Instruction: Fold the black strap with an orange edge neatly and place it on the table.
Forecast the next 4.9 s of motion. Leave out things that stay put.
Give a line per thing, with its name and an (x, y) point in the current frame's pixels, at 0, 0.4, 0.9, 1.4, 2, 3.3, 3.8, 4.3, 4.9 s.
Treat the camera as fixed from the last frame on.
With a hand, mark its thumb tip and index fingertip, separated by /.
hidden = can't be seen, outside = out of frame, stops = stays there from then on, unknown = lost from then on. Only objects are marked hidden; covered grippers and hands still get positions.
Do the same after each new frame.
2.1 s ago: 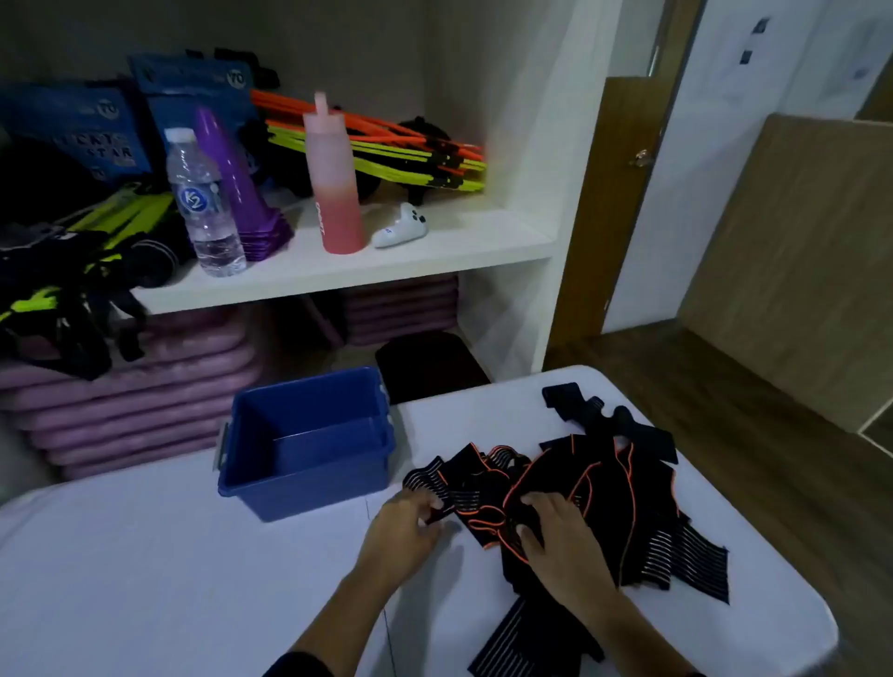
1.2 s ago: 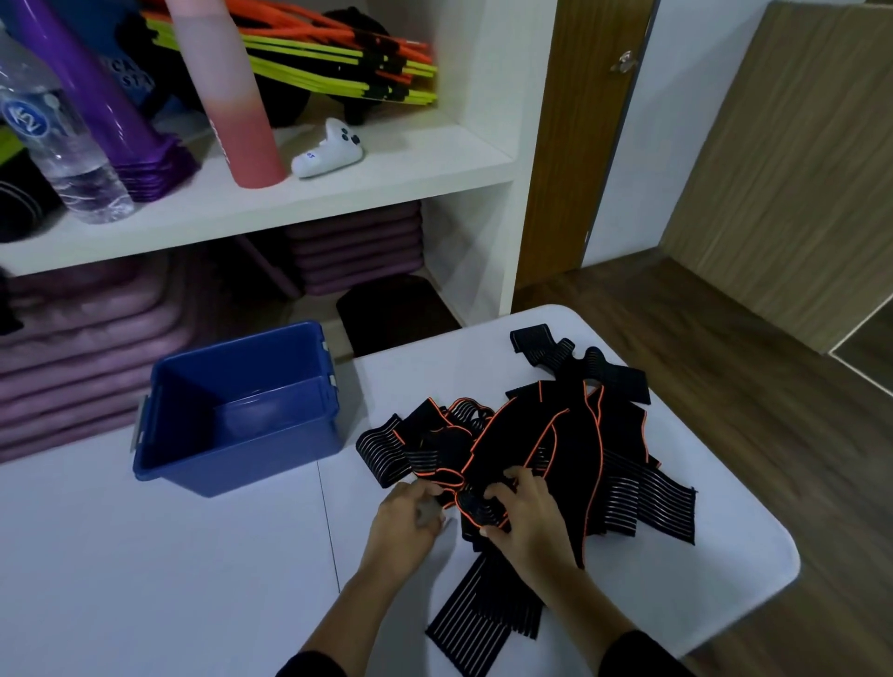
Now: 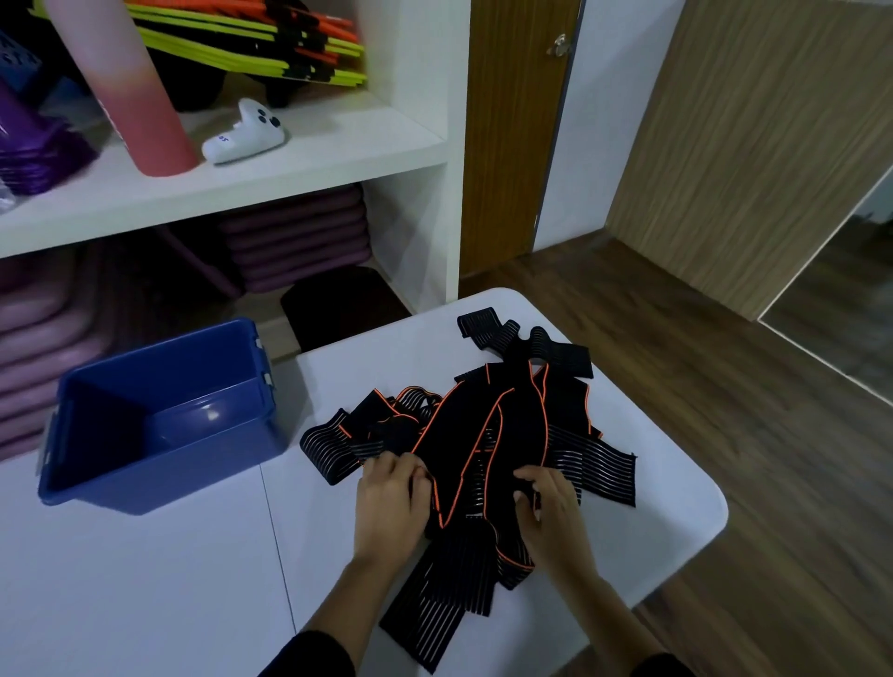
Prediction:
black strap with orange edge: (479, 444) (492, 446) (484, 440) (444, 383) (367, 358) (357, 352) (268, 362) (135, 415) outside
left hand: (420, 471)/(425, 474) (428, 447)/(434, 429) (415, 440)/(437, 417) (372, 302)/(403, 269) (355, 206)/(372, 168) (256, 176)/(235, 137) (168, 154)/(144, 163) outside outside
right hand: (520, 494)/(514, 476) (497, 561)/(502, 532) (519, 453)/(523, 434) (530, 245)/(520, 215) (425, 129)/(434, 118) (316, 143)/(296, 125) (230, 146)/(229, 145) (55, 276)/(38, 224) outside

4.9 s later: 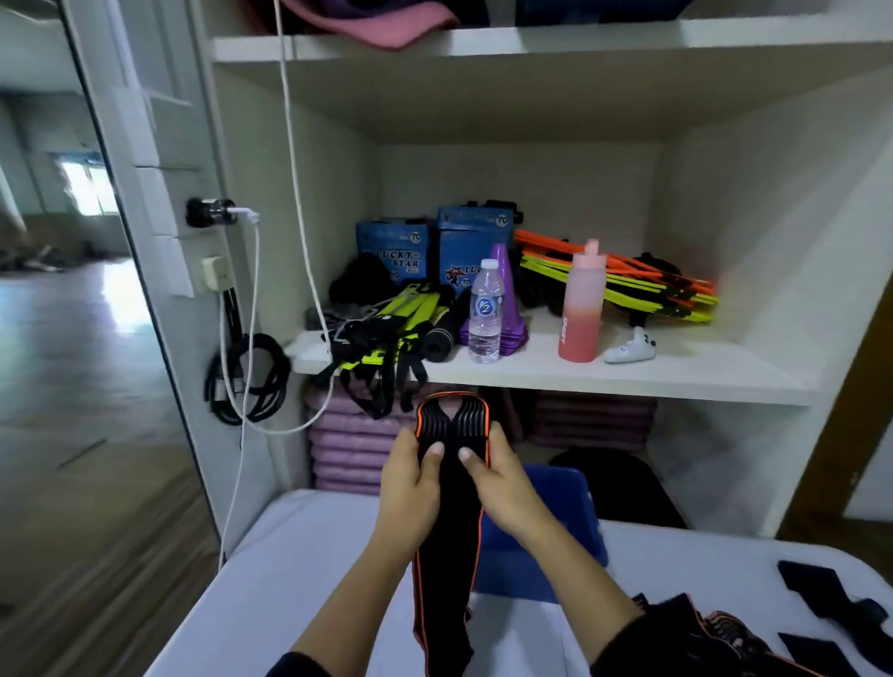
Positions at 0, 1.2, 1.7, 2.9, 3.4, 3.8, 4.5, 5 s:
black strap with orange edge: (449, 537) (369, 613) (372, 621) (362, 614) stops
left hand: (435, 446)/(439, 438) (348, 553)/(352, 552) (352, 559)/(347, 538) outside outside outside outside/(329, 676) outside
right hand: (460, 448)/(457, 426) (398, 556)/(385, 535) (390, 562)/(401, 528) outside outside outside outside/(389, 648) outside/(369, 670)

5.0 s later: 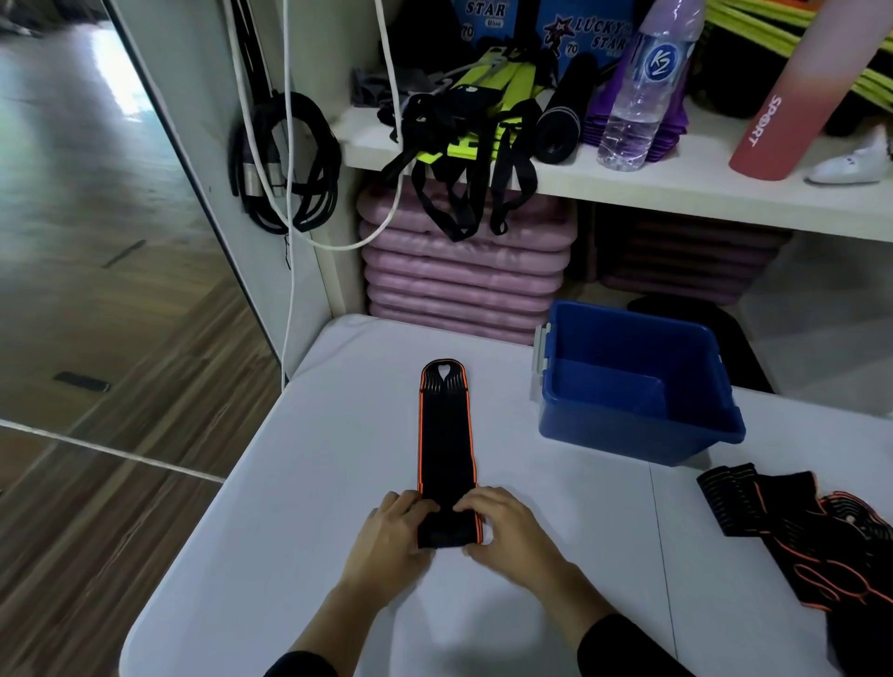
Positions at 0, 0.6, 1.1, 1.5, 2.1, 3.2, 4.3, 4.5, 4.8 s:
black strap with orange edge: (446, 458) (448, 461) (449, 459) (450, 468) (451, 473) (411, 417) (394, 390) stops
left hand: (427, 550)/(439, 510) (431, 503)/(431, 488) (441, 528)/(442, 484) (442, 503)/(439, 482) (439, 523)/(441, 469) (395, 406)/(393, 401) (376, 381)/(372, 361) stops
right hand: (464, 547)/(454, 506) (463, 498)/(465, 489) (457, 536)/(459, 487) (467, 501)/(466, 480) (471, 520)/(459, 474) (424, 409)/(425, 393) (403, 383)/(400, 358) (399, 386)/(403, 353) (398, 389)/(407, 358)

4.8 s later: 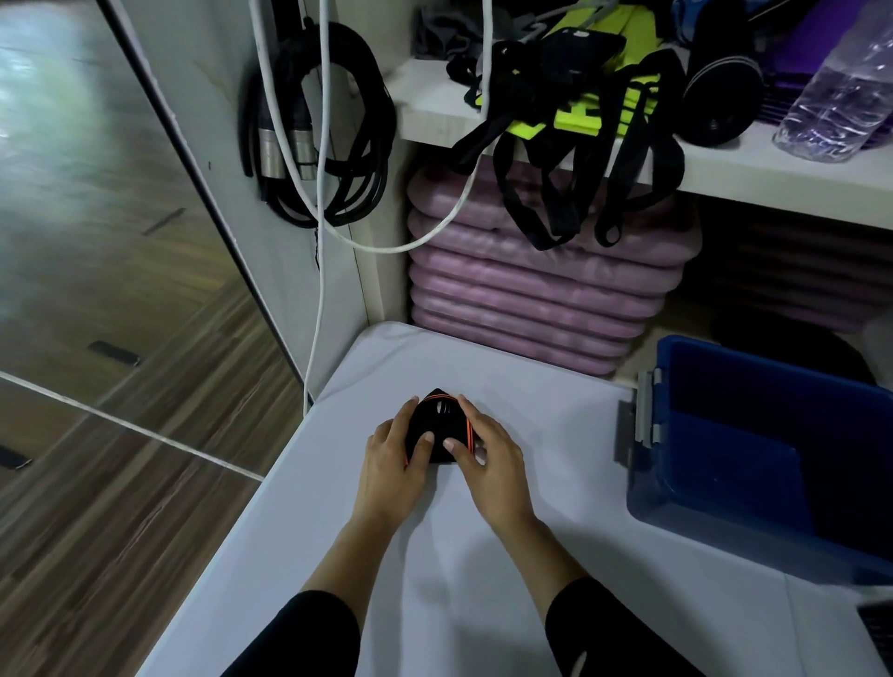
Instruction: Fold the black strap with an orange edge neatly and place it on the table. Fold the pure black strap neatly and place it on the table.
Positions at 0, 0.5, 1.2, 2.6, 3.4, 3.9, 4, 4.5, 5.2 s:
black strap with orange edge: (440, 427) (439, 416) (443, 418) (431, 402) stops
left hand: (426, 431)/(414, 395) (420, 433)/(420, 406) (420, 434)/(420, 405) outside outside outside outside outside outside
right hand: (447, 439)/(461, 398) (453, 439)/(459, 402) (453, 443)/(455, 410) outside outside outside outside outside outside

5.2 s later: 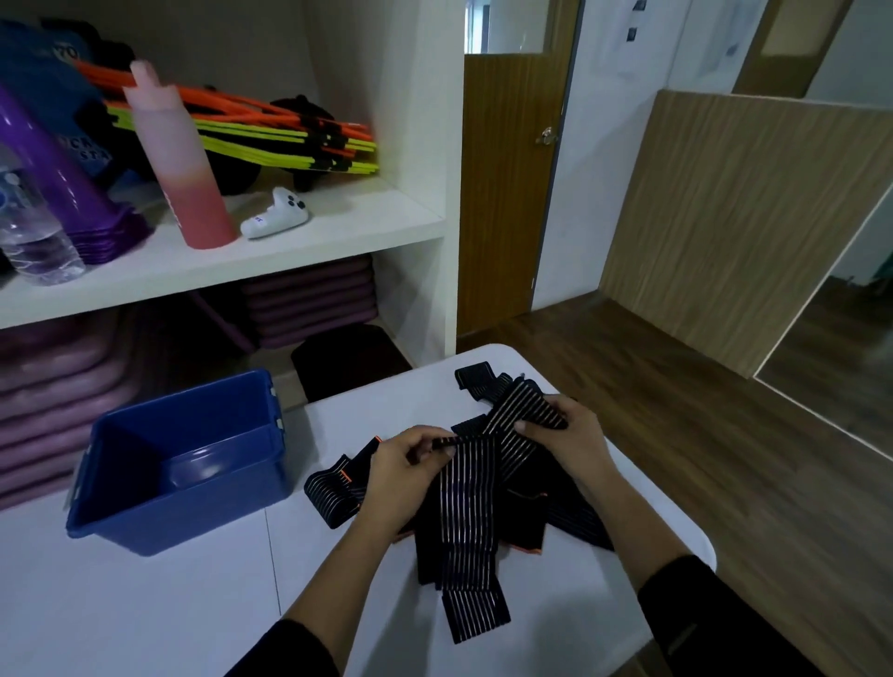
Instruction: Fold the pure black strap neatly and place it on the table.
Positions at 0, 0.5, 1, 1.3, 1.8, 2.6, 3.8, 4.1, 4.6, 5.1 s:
black strap with thin white stripes: (472, 510) (481, 394) (454, 365) (438, 361) (305, 414) outside outside outside outside outside
left hand: (454, 450)/(459, 440) (456, 281)/(462, 275) (427, 243)/(423, 242) (419, 231)/(428, 227) (260, 294)/(273, 296) outside outside outside outside (1, 652)/outside
right hand: (514, 427)/(524, 410) (503, 265)/(473, 268) (450, 242)/(431, 231) (448, 232)/(431, 212) (312, 302)/(298, 281) outside outside outside outside (36, 619)/(53, 579)

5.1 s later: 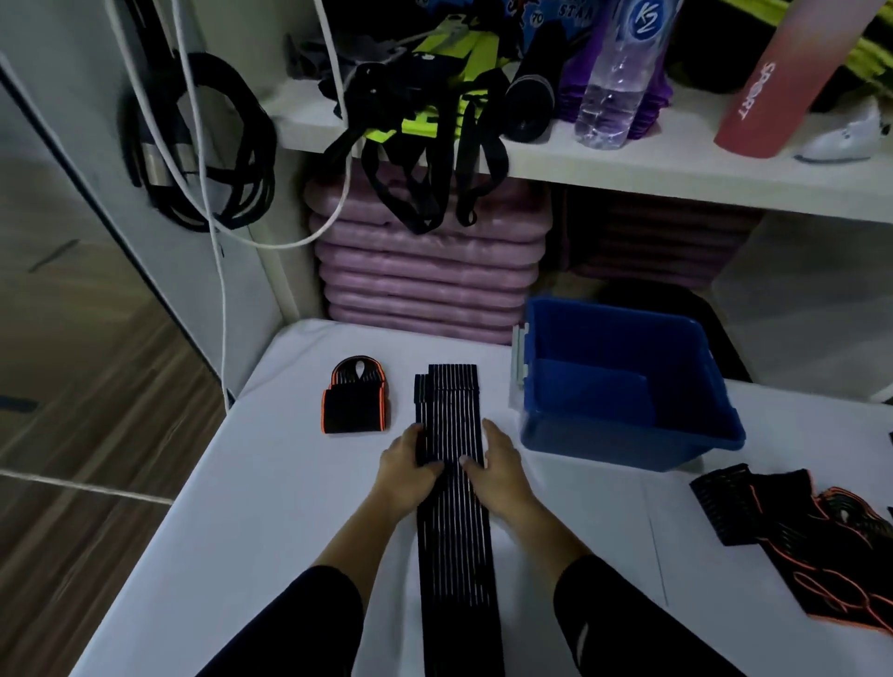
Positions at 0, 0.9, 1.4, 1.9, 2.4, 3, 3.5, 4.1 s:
black strap with thin white stripes: (453, 523) (452, 506) (453, 539) (453, 573) (449, 592) (447, 574) (448, 567) (446, 559)
left hand: (439, 468)/(426, 427) (438, 418)/(423, 379) (431, 491)/(428, 468) (421, 591)/(431, 553) outside outside outside/(416, 670) outside
right hand: (466, 458)/(472, 426) (462, 414)/(468, 384) (459, 495)/(452, 470) (479, 602)/(469, 555) outside outside outside/(481, 645) outside

